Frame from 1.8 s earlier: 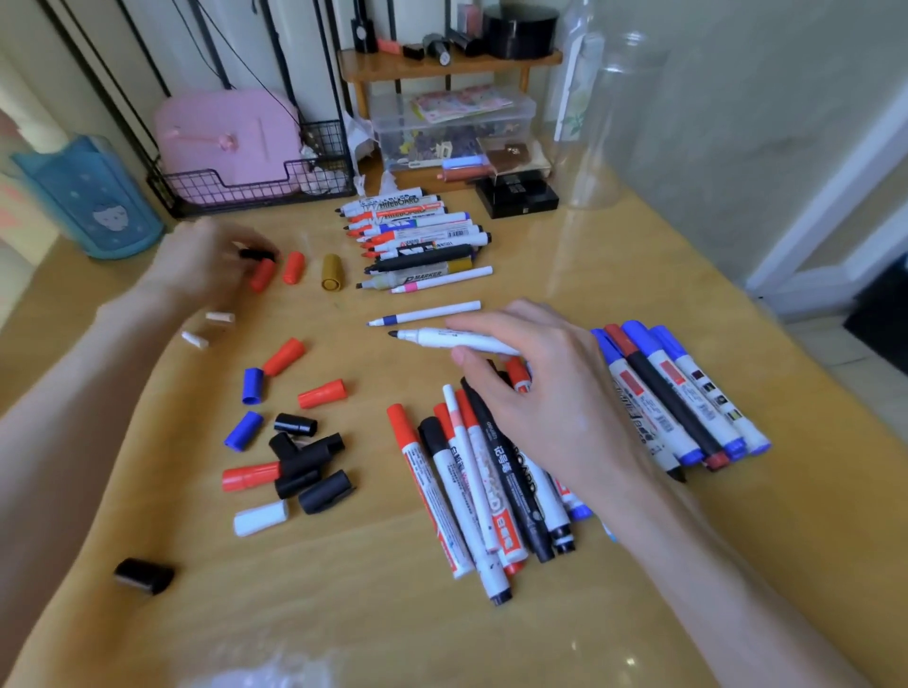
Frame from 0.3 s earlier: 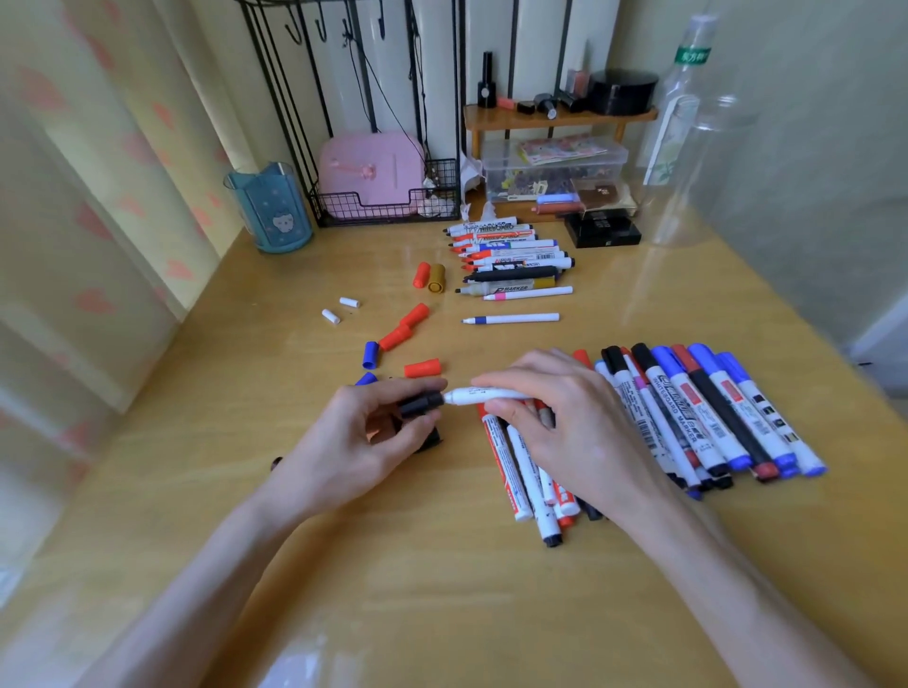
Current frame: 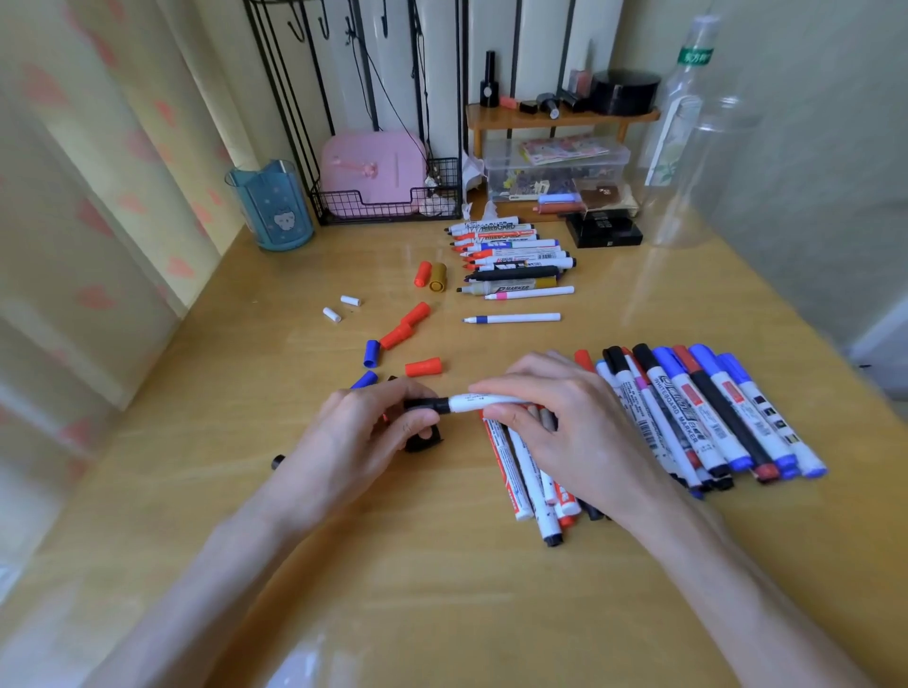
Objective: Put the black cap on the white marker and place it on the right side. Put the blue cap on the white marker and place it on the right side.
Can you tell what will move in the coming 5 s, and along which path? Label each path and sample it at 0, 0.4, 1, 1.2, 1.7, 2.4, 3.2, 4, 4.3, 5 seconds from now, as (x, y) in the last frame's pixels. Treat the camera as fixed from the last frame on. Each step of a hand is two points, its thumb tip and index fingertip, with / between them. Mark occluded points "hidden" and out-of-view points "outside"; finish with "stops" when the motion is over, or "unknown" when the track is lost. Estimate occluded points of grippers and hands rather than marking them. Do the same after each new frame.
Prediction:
white marker with black tip: (487, 403) (476, 399) (482, 394) (506, 387) (693, 367) (705, 379) hidden (705, 417) stops
black marker cap: (428, 406) (431, 400) (436, 396) (443, 385) (634, 322) (646, 336) (660, 351) stops
thin white marker with blue band: (514, 319) (514, 319) (514, 319) (514, 319) (514, 319) (514, 319) (504, 326) (480, 333) (475, 363) (484, 367)
small white cap: (332, 315) (332, 315) (332, 315) (332, 315) (332, 315) (332, 315) (332, 315) (371, 333) (398, 378) (387, 362)
left hand: (433, 414)/(437, 413) (436, 401)/(443, 398) (438, 398)/(448, 387) (450, 389)/(459, 376) (513, 378)/(530, 354) (481, 375)/(513, 363) (328, 350)/(344, 331) (370, 341)/(378, 321) (399, 387)/(401, 382) (393, 372)/(391, 372)
right hand: (492, 405)/(475, 383) (499, 403)/(478, 378) (501, 395)/(478, 377) (490, 389)/(488, 371) (657, 356)/(669, 362) (649, 350)/(646, 348) (511, 328)/(514, 316) (486, 334)/(486, 332) (501, 360)/(491, 364) (511, 368)/(499, 368)

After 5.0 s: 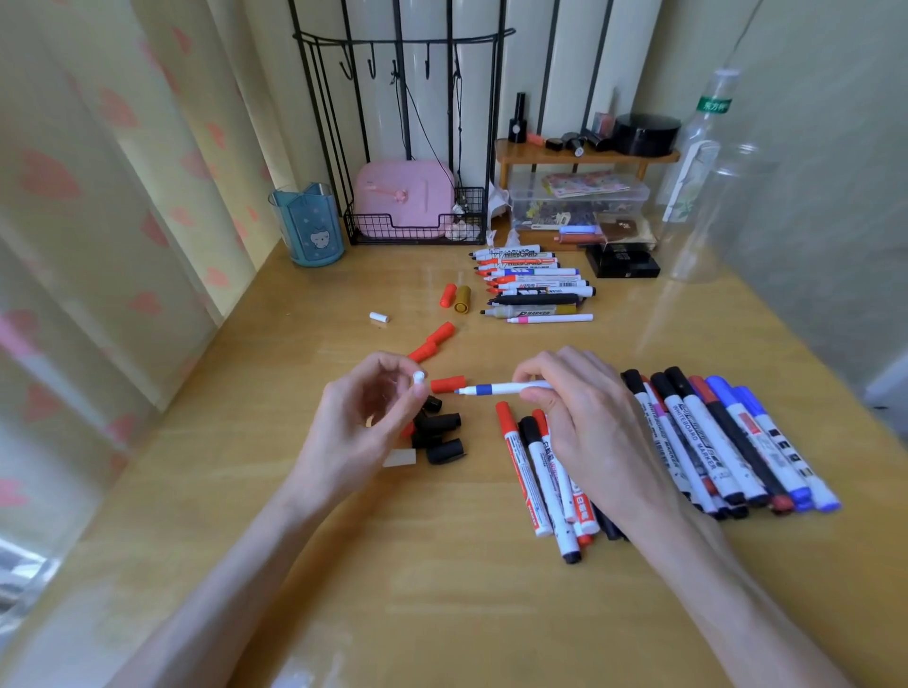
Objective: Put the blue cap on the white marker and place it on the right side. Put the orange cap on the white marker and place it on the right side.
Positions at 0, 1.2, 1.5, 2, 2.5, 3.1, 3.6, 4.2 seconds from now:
thin white marker with blue band: (508, 387) (493, 409) (494, 408) (523, 404) (609, 408) (620, 435) stops
small white cap: (418, 377) (443, 409) (447, 407) (481, 377) (587, 377) (601, 380) stops
thin white marker with pink band: (552, 319) (552, 319) (552, 319) (552, 319) (552, 319) (552, 319) (547, 334) (538, 350)
small white cap: (379, 316) (379, 316) (379, 316) (379, 316) (379, 316) (379, 316) (375, 326) (442, 372)
left hand: (426, 387)/(424, 387) (436, 411)/(450, 416) (438, 408)/(452, 414) (473, 386)/(484, 361) (468, 363)/(488, 350) (364, 331)/(395, 299) (373, 327)/(381, 318) (448, 383)/(445, 379)
right hand: (536, 389)/(525, 388) (512, 408)/(510, 411) (520, 404)/(523, 415) (522, 410)/(542, 416) (589, 390)/(624, 404) (526, 336)/(530, 308) (544, 333)/(541, 318) (540, 354)/(538, 351)

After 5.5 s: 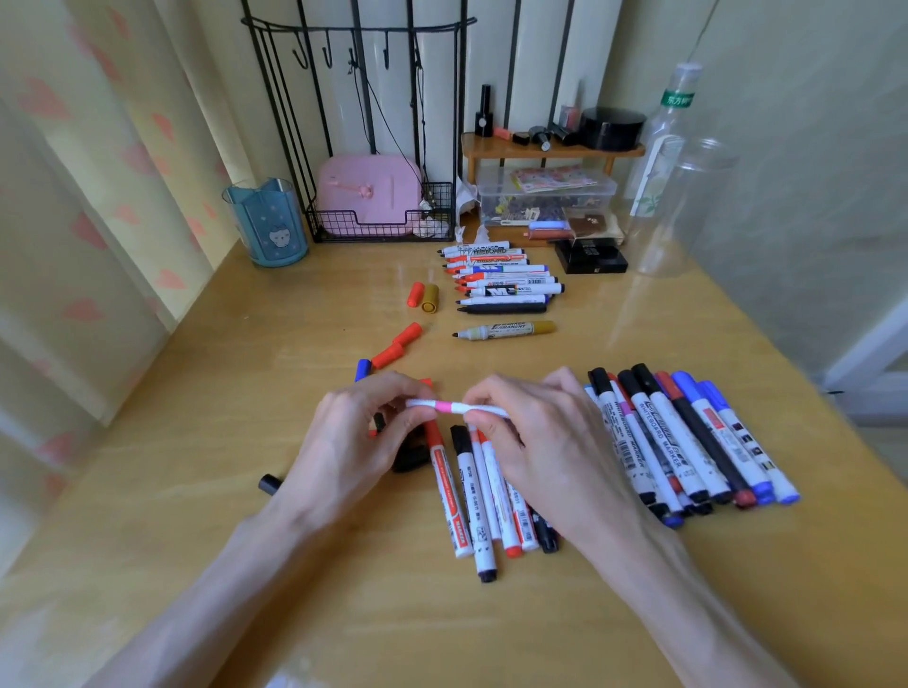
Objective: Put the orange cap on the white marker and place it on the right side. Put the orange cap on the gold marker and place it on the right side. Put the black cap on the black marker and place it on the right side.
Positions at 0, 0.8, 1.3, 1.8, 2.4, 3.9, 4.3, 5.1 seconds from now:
thin white marker with pink band: (477, 410) (503, 481) (523, 476) stops
small white cap: (421, 404) (477, 409) (504, 412) stops
gold marker: (504, 331) (504, 331) (504, 331) (504, 331) (517, 321) (480, 423) (486, 419) (551, 475)
gold cap: (430, 298) (430, 298) (430, 298) (430, 298) (440, 292) (432, 424) (437, 419) (538, 403)
left hand: (433, 406)/(436, 401) (424, 406)/(440, 394) (424, 401)/(440, 390) (418, 324)/(427, 304) (443, 299)/(425, 295) (431, 430)/(434, 407) (432, 417)/(436, 398) (399, 393)/(411, 369)
right hand: (467, 416)/(477, 414) (495, 430)/(508, 423) (504, 413)/(502, 401) (494, 347)/(495, 303) (502, 350)/(508, 328) (489, 432)/(476, 400) (494, 428)/(480, 394) (531, 426)/(574, 453)

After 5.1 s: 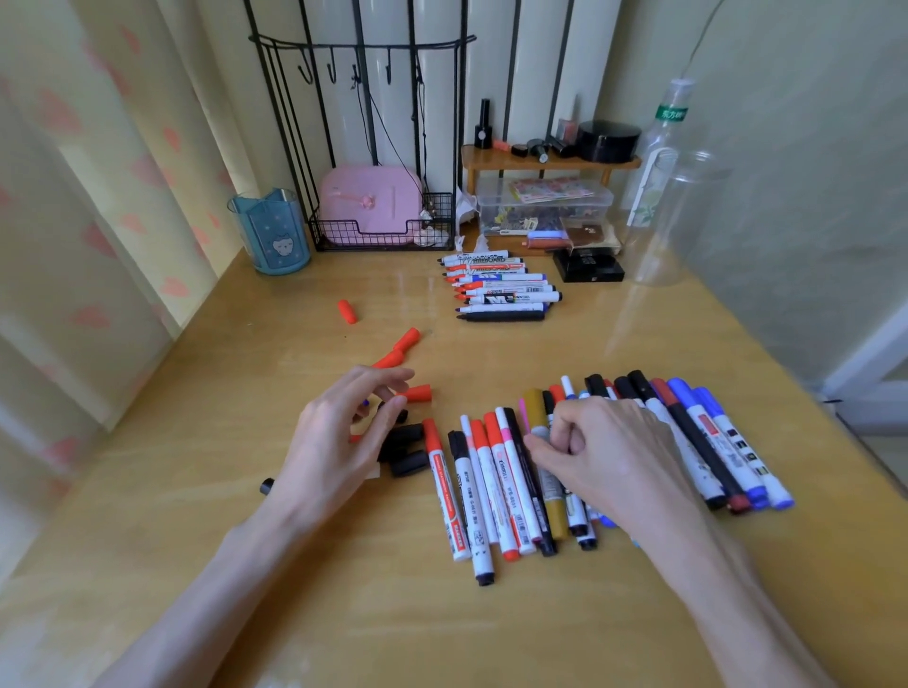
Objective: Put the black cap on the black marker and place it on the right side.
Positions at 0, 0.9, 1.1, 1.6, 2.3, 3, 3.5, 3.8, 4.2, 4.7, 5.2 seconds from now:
gold marker: (548, 479) (523, 489) stops
gold cap: (535, 409) (513, 411) (513, 411) (513, 411) (513, 411) hidden hidden hidden hidden hidden hidden
black marker: (501, 315) (501, 315) (501, 315) (493, 323) (484, 338) (477, 389) (451, 413) (446, 416) (469, 400) (477, 404) (479, 408)
black cap with white print: hidden (392, 411) (392, 411) (392, 411) (401, 410) (412, 408) (410, 386) stops
black marker cap: hidden hidden (382, 426) (382, 426) (388, 418) (395, 408) (408, 417) (405, 420) (390, 405) (387, 422) hidden
left hand: (399, 398)/(410, 375) (369, 391)/(386, 371) (360, 383)/(378, 364) (341, 367)/(358, 351) (393, 412)/(407, 400) (398, 416)/(399, 405) (413, 426)/(416, 411) (408, 429)/(414, 412) (393, 415)/(401, 397) (408, 423)/(413, 407) (416, 436)/(408, 428)
right hand: (528, 431)/(571, 458) (489, 403)/(490, 365) (479, 375)/(483, 326) (493, 335)/(490, 304) (489, 343)/(486, 328) (495, 397)/(482, 385) (468, 416)/(461, 413) (470, 420)/(457, 411) (497, 409)/(476, 387) (495, 413)/(481, 392) (495, 416)/(479, 396)

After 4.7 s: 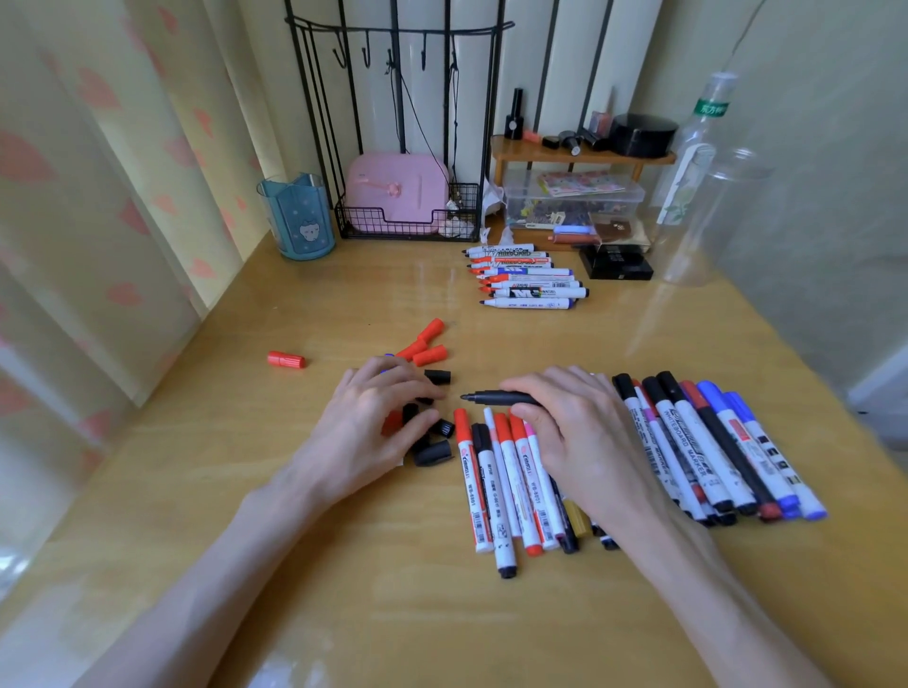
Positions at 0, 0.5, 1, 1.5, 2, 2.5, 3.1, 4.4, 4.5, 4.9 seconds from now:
black marker: (506, 397) (508, 402) (510, 399) (487, 409) (480, 411) (494, 407) (495, 406) (475, 418) stops
matte black cap: (433, 454) (433, 454) (433, 454) (433, 454) (433, 454) (433, 454) (440, 454) (430, 419) (431, 415) (437, 416)
black marker cap: (411, 411) hidden hidden hidden hidden (411, 386) stops
glossy black cap: (441, 428) (440, 429) (433, 407) (447, 410) (436, 412) (411, 435) stops
left hand: (433, 413)/(437, 398) (440, 426)/(432, 418) (430, 414)/(426, 403) (449, 414)/(451, 403) (435, 413)/(440, 401) (417, 448)/(422, 426) (439, 460)/(436, 445) (440, 418)/(446, 407) (438, 412)/(445, 404) (443, 416)/(454, 407)
right hand: (522, 407)/(508, 385) (522, 411)/(506, 389) (528, 409)/(510, 386) (509, 417)/(486, 393) (511, 417)/(485, 393) (520, 415)/(497, 390) (522, 414)/(501, 390) (510, 417)/(475, 398) stops

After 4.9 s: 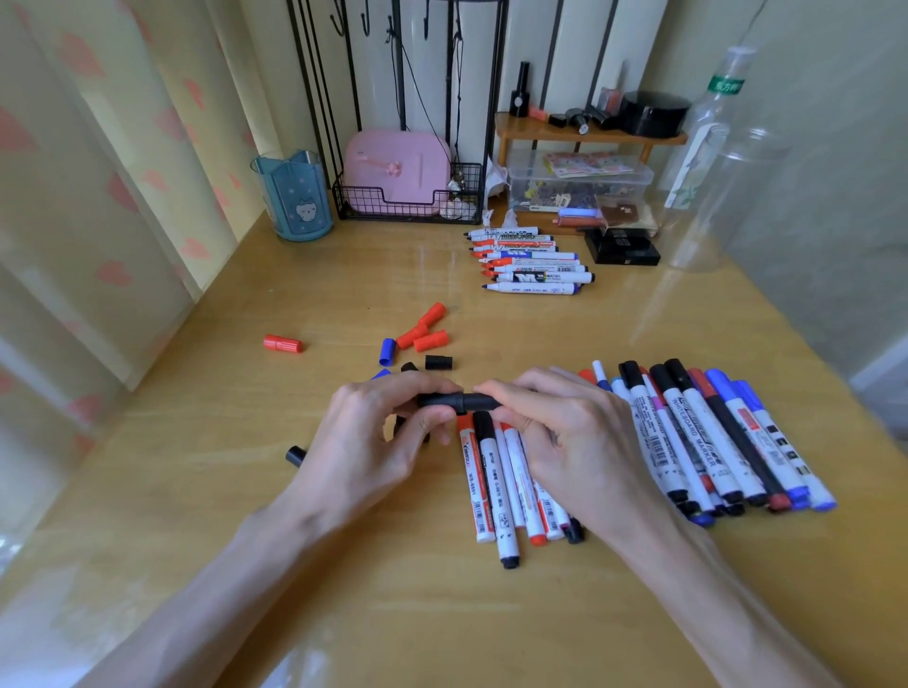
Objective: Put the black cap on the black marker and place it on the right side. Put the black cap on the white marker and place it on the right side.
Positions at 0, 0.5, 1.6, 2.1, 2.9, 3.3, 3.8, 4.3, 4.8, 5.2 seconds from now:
black marker: (484, 401) (575, 430) (520, 476) stops
matte black cap: (440, 403) (569, 358) (505, 407) stops
ribbed black cap: hidden hidden hidden (411, 439) (411, 439) (412, 440) (425, 409) (442, 401) (415, 407) (411, 453)
white marker with black label: (542, 277) (542, 277) (542, 277) (542, 277) (529, 289) (521, 364) (491, 395) (486, 396) (493, 391) (496, 390)
white marker with blue tip: (532, 288) (532, 288) (532, 288) (532, 288) (518, 303) (536, 306) stops
left hand: (446, 403)/(458, 394) (474, 380)/(479, 329) (459, 412)/(489, 388) (403, 369)/(435, 348) (373, 369)/(392, 354) (418, 450)/(409, 426) (434, 420)/(426, 406) (447, 409)/(442, 401) (424, 411)/(423, 400) (404, 415)/(412, 404)
right hand: (526, 398)/(484, 382) (558, 376)/(597, 412) (500, 412)/(544, 442) (511, 341)/(527, 290) (536, 301)/(533, 277) (527, 376)/(515, 352) (520, 409)/(495, 385) (510, 408)/(490, 382) (525, 400)/(503, 379) (523, 405)/(503, 378)

